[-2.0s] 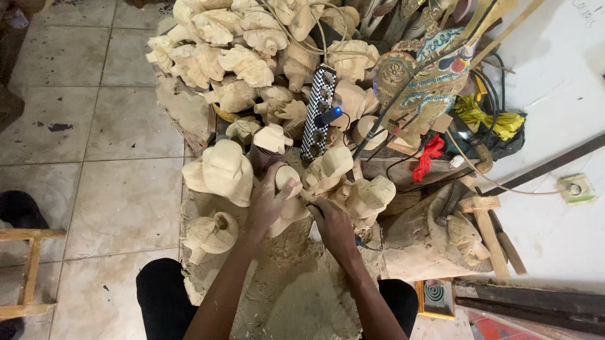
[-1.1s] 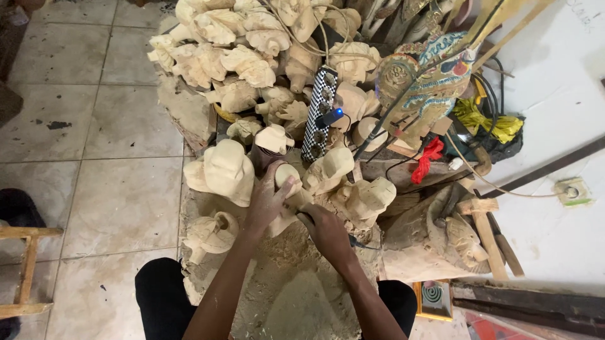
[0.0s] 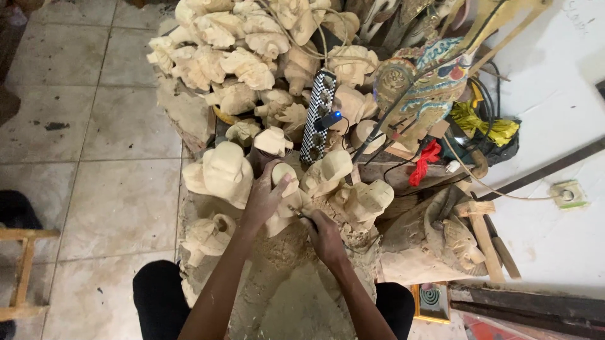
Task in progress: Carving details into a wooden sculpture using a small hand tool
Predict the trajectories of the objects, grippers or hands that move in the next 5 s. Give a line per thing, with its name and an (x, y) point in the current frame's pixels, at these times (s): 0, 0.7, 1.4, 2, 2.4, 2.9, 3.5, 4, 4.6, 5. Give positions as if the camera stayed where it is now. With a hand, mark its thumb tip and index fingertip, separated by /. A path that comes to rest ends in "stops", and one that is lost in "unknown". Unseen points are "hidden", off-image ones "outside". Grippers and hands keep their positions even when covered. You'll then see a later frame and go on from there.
black rotary carving tool: (309, 221) (328, 215) (342, 208) (330, 209) (332, 213) (334, 218) (367, 227) stops
left hand: (290, 176)/(282, 161) (293, 189)/(292, 167) (288, 186)/(284, 166) (288, 188)/(284, 166) (288, 187)/(284, 166) (288, 188)/(284, 165) (332, 197)/(329, 165) (339, 191)/(324, 151) (341, 212)/(329, 167) (347, 239)/(336, 180)
right hand: (300, 216)/(301, 215) (316, 218)/(318, 207) (329, 217)/(336, 201) (330, 226)/(329, 195) (336, 236)/(332, 198) (338, 235)/(330, 208) (339, 225)/(335, 201) (354, 203)/(394, 166) (362, 205)/(383, 180) (356, 223)/(373, 188)

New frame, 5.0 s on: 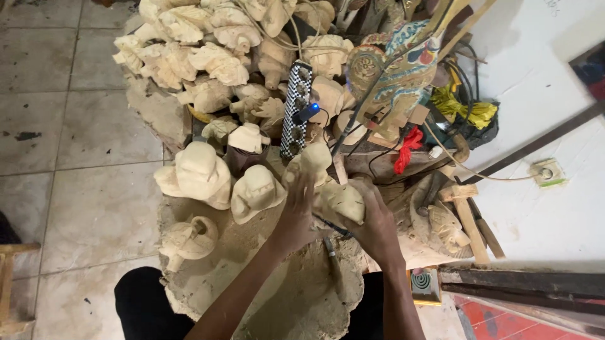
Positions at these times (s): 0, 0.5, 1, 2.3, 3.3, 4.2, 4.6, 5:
round-headed wooden bust: (256, 194) (256, 194) (256, 194) (361, 169) (353, 187) (344, 198) stops
blocky rough-cut wooden bust: (341, 204) (293, 231) (289, 238) (289, 238) (289, 238) (285, 230) (272, 206) (272, 202)
black rotary carving tool: (337, 229) (337, 229) (337, 229) (337, 229) (337, 229) (313, 224) (319, 221) (312, 222)
left hand: (330, 233)/(315, 175) (292, 248)/(282, 213) (279, 241)/(268, 197) (346, 193)/(360, 143) (352, 214)/(340, 190) (296, 250)/(286, 213) (287, 208)/(263, 178) (287, 193)/(266, 169)
right hand: (336, 217)/(350, 181) (285, 246)/(284, 206) (276, 197)/(269, 166) (354, 184)/(367, 150) (343, 195)/(360, 170) (322, 231)/(324, 221) (319, 229)/(325, 206) (320, 235)/(324, 201)

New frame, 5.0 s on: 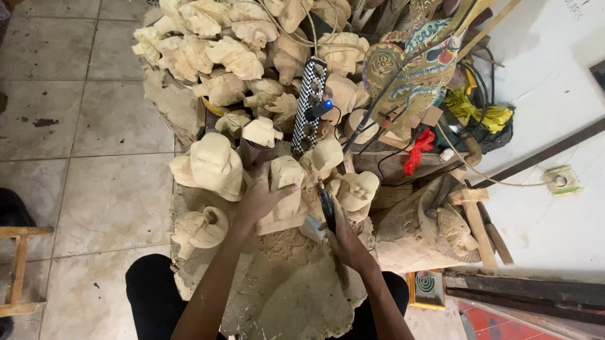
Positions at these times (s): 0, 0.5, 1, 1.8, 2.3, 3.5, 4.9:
black rotary carving tool: (328, 211) (326, 211) (321, 215) (317, 213) (315, 213) (311, 217) (319, 214)
left hand: (299, 185)/(278, 162) (297, 176)/(275, 152) (294, 178)/(275, 150) (293, 196)/(281, 172) (292, 190)/(282, 182) (287, 189)/(279, 185) (295, 194)/(286, 188)
right hand: (329, 229)/(334, 196) (324, 232)/(330, 202) (310, 223)/(317, 204) (309, 220)/(313, 202) (310, 218)/(311, 202) (304, 222)/(305, 208) (310, 213)/(314, 204)

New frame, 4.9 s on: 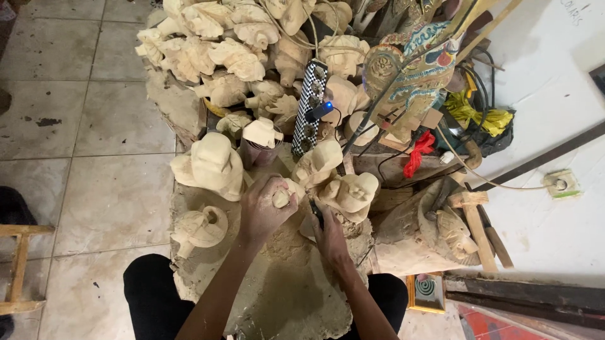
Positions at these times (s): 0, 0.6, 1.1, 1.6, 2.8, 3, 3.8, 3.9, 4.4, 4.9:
blocky rough-cut wooden bust: (285, 196) (290, 196) (292, 196) (293, 198) (285, 196) (284, 199) (276, 195) stops
left hand: (294, 194)/(285, 188) (303, 196)/(295, 190) (303, 195)/(295, 190) (305, 198)/(297, 193) (295, 193)/(286, 187) (295, 191)/(286, 184) (279, 176)/(274, 169) (277, 175)/(271, 169) (275, 175)/(269, 169) (278, 174)/(274, 168)
right hand: (309, 213)/(313, 205) (311, 214)/(313, 202) (309, 217)/(310, 205) (313, 216)/(315, 202) (310, 220)/(311, 205) (307, 224)/(309, 211) (308, 217)/(312, 211) (307, 218)/(311, 209) (305, 224)/(306, 210) (302, 229)/(303, 215)

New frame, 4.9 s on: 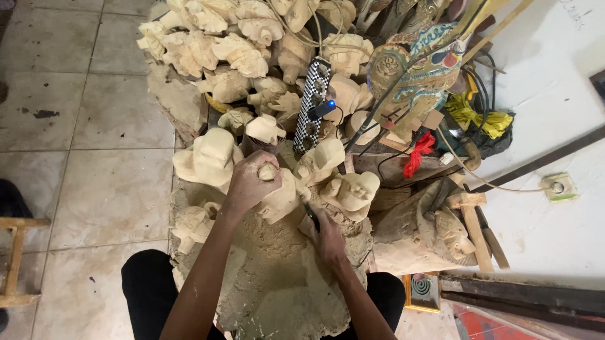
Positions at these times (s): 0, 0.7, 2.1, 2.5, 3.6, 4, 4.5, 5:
right hand: (303, 227)/(305, 213) (306, 218)/(309, 213) (304, 222)/(305, 212) (311, 218)/(312, 204) (312, 216)/(314, 202) (312, 216)/(314, 200) (305, 219)/(309, 206) (306, 215)/(309, 202)

